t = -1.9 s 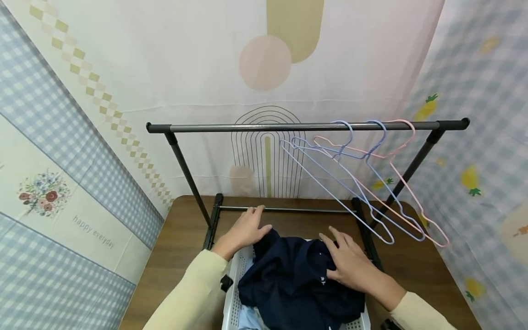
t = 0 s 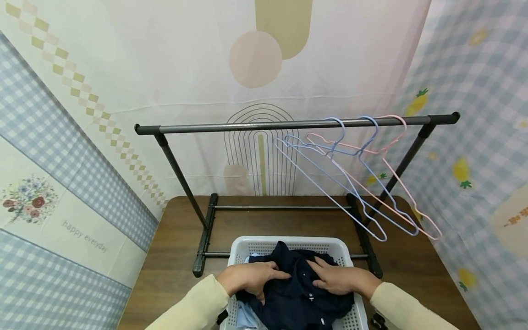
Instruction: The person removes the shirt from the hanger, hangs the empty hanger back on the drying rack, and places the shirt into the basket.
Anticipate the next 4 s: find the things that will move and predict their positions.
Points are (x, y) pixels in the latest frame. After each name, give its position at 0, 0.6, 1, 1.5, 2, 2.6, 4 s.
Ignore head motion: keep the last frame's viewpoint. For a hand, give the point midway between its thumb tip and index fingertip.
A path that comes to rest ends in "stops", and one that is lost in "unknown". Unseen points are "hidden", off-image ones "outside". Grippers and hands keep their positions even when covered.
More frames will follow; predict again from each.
left hand: (281, 291) (282, 286) (282, 287) (282, 288) (284, 287) (287, 266) (296, 276)
right hand: (311, 273) (314, 273) (314, 273) (313, 265) (314, 275) (316, 258) (308, 282)

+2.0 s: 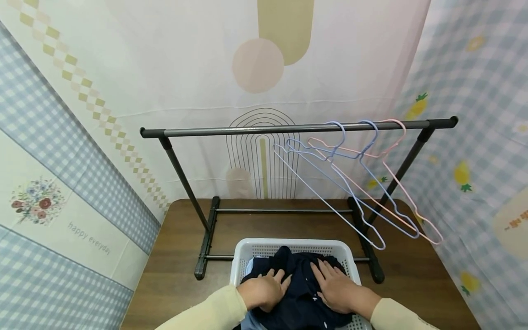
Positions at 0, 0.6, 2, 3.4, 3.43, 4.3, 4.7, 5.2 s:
left hand: (286, 290) (288, 269) (298, 278) (292, 285) (293, 285) (285, 259) (283, 279) (279, 286)
right hand: (315, 278) (317, 261) (309, 285) (308, 291) (308, 291) (320, 259) (326, 257) (326, 269)

